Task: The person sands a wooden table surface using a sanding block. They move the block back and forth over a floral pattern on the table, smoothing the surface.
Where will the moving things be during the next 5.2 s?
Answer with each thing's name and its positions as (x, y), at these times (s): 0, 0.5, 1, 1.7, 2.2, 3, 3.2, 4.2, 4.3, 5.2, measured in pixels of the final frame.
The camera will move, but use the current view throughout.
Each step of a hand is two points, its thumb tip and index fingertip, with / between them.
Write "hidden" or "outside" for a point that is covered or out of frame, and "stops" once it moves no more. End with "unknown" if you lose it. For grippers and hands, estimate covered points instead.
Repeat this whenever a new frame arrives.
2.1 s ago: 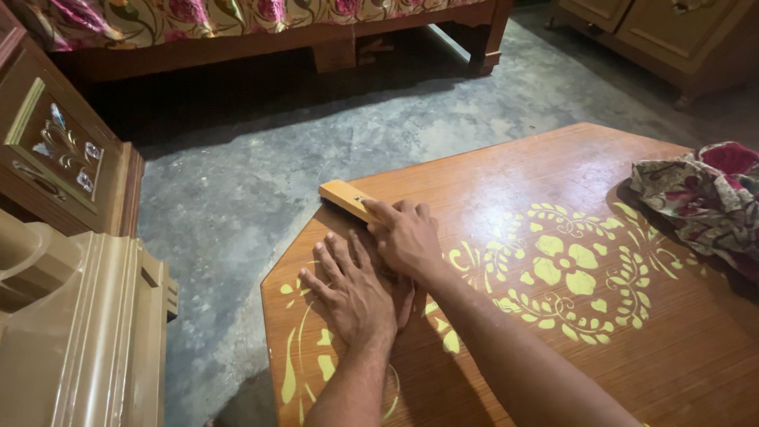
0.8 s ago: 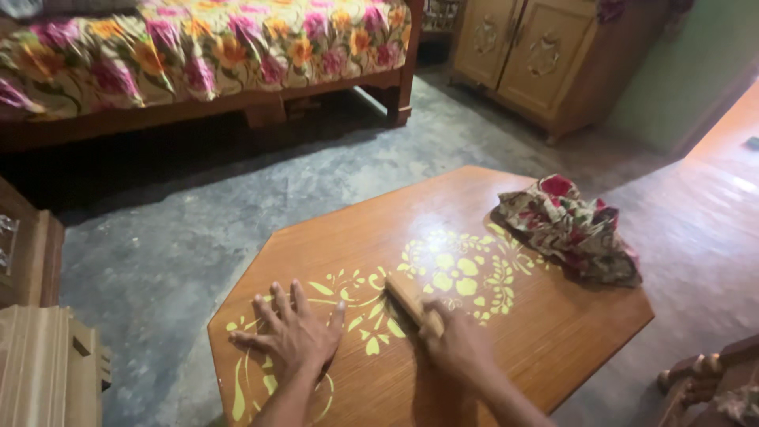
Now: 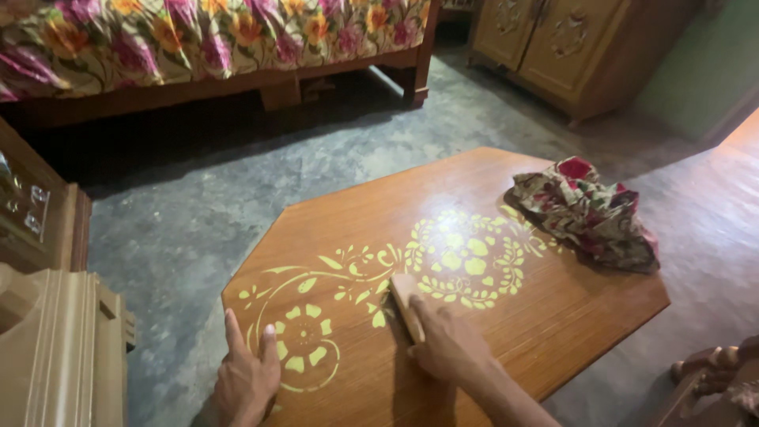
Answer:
wooden block brush: (410, 307) (374, 339) (307, 329) (238, 273) (275, 294) (268, 246) (277, 281) (278, 259) (281, 274) (245, 269)
left hand: (271, 332)/(225, 314) (261, 327)/(220, 316) (252, 324)/(224, 319) (254, 319)/(225, 320) (247, 318)/(226, 311) (248, 318)/(224, 314) (249, 322)/(222, 319) stops
right hand: (410, 351)/(415, 297) (401, 384)/(380, 329) (325, 358)/(317, 316) (252, 289)/(246, 264) (287, 314)/(286, 283) (274, 261)/(276, 239) (290, 302)/(289, 272) (291, 279)/(287, 252) (296, 294)/(292, 269) (260, 291)/(252, 261)

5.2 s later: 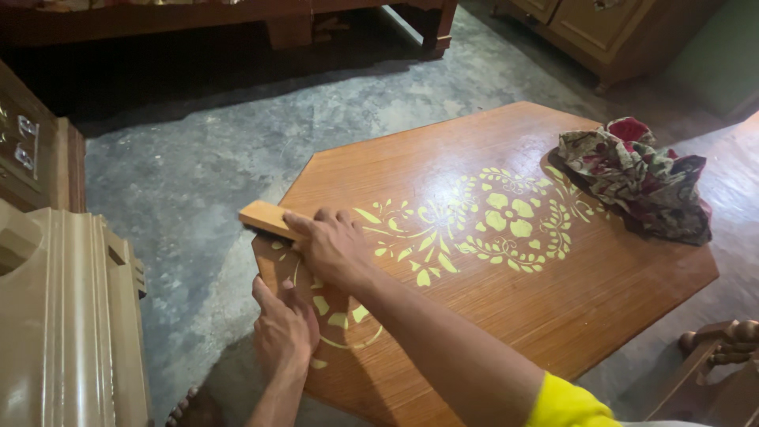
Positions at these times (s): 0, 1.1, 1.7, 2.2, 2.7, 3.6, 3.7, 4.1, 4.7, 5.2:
wooden block brush: (280, 222) (324, 338) (304, 334) (369, 256) (303, 302) (365, 262) (333, 315) (369, 294) (448, 251) (411, 311)
left hand: (287, 281)/(258, 279) (239, 285)/(272, 289) (219, 291)/(273, 284) (268, 274)/(271, 290) (237, 282)/(271, 282) (299, 274)/(256, 261) (285, 274)/(250, 264) (305, 274)/(266, 264) (330, 289)/(293, 259) (333, 289)/(300, 259)
right hand: (297, 246)/(287, 214) (341, 406)/(330, 335) (302, 401)/(300, 321) (368, 297)/(369, 255) (315, 347)/(301, 301) (369, 308)/(372, 266) (343, 370)/(335, 305) (376, 338)/(368, 290) (448, 288)/(449, 239) (431, 365)/(416, 274)

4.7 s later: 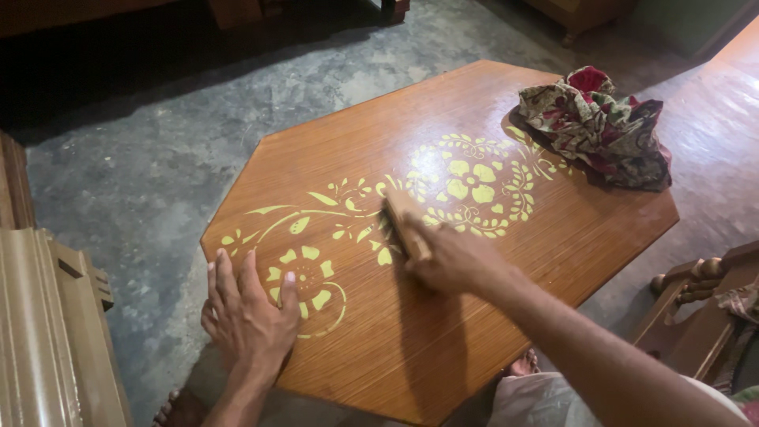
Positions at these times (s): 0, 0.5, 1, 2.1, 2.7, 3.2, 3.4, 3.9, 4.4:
wooden block brush: (407, 225) (371, 290) (431, 236) (449, 224) (390, 287) (450, 210) (408, 215) (364, 254) (418, 218)
right hand: (408, 263)/(407, 214) (393, 342)/(375, 252) (436, 281)/(438, 211) (449, 262)/(461, 213) (416, 337)/(397, 281) (446, 245)/(452, 198) (412, 254)/(409, 209) (385, 294)/(367, 245) (427, 252)/(424, 211)

